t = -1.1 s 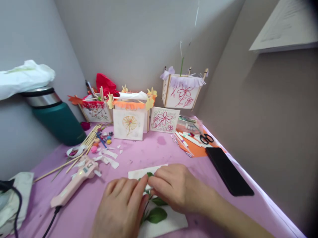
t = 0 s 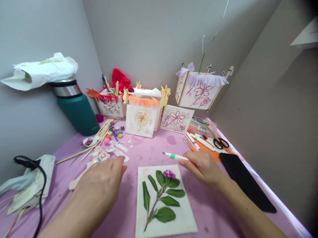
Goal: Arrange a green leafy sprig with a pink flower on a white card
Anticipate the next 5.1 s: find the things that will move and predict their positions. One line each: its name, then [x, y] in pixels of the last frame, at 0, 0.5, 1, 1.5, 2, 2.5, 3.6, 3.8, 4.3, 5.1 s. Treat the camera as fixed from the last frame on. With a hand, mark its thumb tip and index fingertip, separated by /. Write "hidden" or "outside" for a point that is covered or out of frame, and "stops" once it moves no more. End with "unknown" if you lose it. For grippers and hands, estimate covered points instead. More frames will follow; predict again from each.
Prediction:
white marker with green band: [183, 159] [176, 166] [183, 168] [177, 170] [177, 173] [174, 176] [163, 182] [163, 184] [162, 187] [161, 191]
left hand: [125, 171]/[124, 166] [155, 169]/[158, 156] [157, 172]/[159, 166] [142, 220]/[152, 208] [146, 209]/[152, 202] [148, 210]/[153, 200] [148, 207]/[151, 190] [150, 207]/[151, 191] [151, 208]/[152, 191] [155, 210]/[151, 191]
right hand: [182, 159]/[190, 168] [176, 171]/[174, 169] [189, 165]/[178, 163] [177, 168]/[170, 170] [174, 171]/[168, 173] [171, 176]/[165, 179] [158, 180]/[156, 190] [158, 182]/[157, 194] [156, 186]/[156, 196] [155, 191]/[155, 201]

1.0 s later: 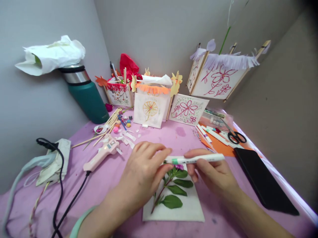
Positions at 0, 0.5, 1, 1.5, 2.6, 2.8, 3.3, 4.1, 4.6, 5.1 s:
white marker with green band: [194, 159] [187, 161] [186, 164] [183, 167] [171, 172] [171, 174] [170, 177] [168, 180] stops
left hand: [165, 161]/[168, 155] [149, 204]/[159, 195] [153, 195]/[159, 189] [155, 196]/[160, 187] [155, 193]/[158, 178] [157, 193]/[158, 178] [158, 194]/[159, 179] stops
right hand: [201, 157]/[189, 155] [186, 159]/[179, 161] [183, 162]/[176, 164] [179, 167]/[173, 169] [166, 170]/[164, 178] [166, 172]/[164, 182] [164, 175]/[164, 184] [163, 180]/[162, 188] [163, 182]/[161, 189] [163, 179]/[161, 185]

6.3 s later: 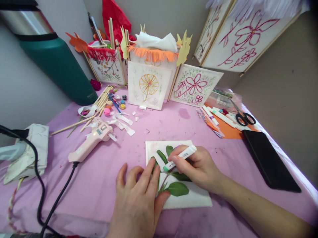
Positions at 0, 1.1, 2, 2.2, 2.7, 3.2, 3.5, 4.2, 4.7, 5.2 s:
white marker with green band: [179, 158] [177, 151] [173, 148] [173, 148] [172, 153] [170, 157] [167, 158] [158, 163] [173, 150] [195, 189]
left hand: [164, 185]/[161, 167] [165, 187]/[161, 167] [161, 187]/[161, 166] [162, 187]/[161, 166] [167, 187]/[162, 166] [167, 187]/[161, 166] [166, 186]/[161, 165] [171, 187]/[163, 171] [169, 186]/[161, 166] [143, 171]/[159, 158]
right hand: [173, 157]/[172, 166] [171, 150]/[169, 157] [169, 147]/[165, 152] [168, 149]/[165, 152] [166, 154]/[161, 154] [165, 158]/[158, 158] [162, 160]/[156, 160] [153, 167]/[149, 167] [168, 153]/[160, 153] [188, 186]/[178, 184]

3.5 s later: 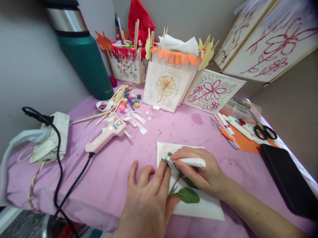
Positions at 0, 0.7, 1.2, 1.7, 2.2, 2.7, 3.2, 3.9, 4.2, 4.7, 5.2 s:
white marker with green band: [184, 161] [175, 165] [193, 155] [215, 198] [182, 198] [182, 193] [184, 198] [193, 214] [195, 219] [187, 218] [233, 182]
left hand: [177, 190]/[172, 168] [181, 192]/[174, 174] [181, 191]/[172, 169] [157, 171]/[172, 160] [153, 163]/[172, 154] [153, 162]/[169, 154] [147, 164]/[168, 158] [152, 163]/[168, 161] [152, 165]/[165, 165] [153, 168]/[164, 167] [161, 178]/[167, 179]
right hand: [178, 163]/[171, 162] [169, 168]/[164, 168] [186, 156]/[177, 155] [206, 194]/[197, 190] [176, 196]/[170, 189] [176, 190]/[170, 184] [179, 195]/[171, 190] [188, 212]/[177, 206] [190, 217]/[180, 214] [181, 213]/[176, 218] [224, 175]/[215, 174]

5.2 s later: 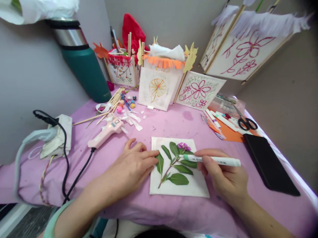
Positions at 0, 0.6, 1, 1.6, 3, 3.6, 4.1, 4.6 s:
white marker with green band: [210, 160] [211, 158] [208, 167] [200, 193] [192, 173] [193, 175] [195, 173] [197, 173]
left hand: [154, 165]/[160, 167] [159, 181]/[172, 175] [170, 189]/[175, 181] stops
right hand: [203, 156]/[196, 156] [204, 156]/[197, 155] [202, 165]/[195, 165] [197, 200]/[187, 186] [187, 172]/[180, 174] [188, 174]/[181, 177] [190, 170]/[184, 173] [191, 170]/[185, 173]

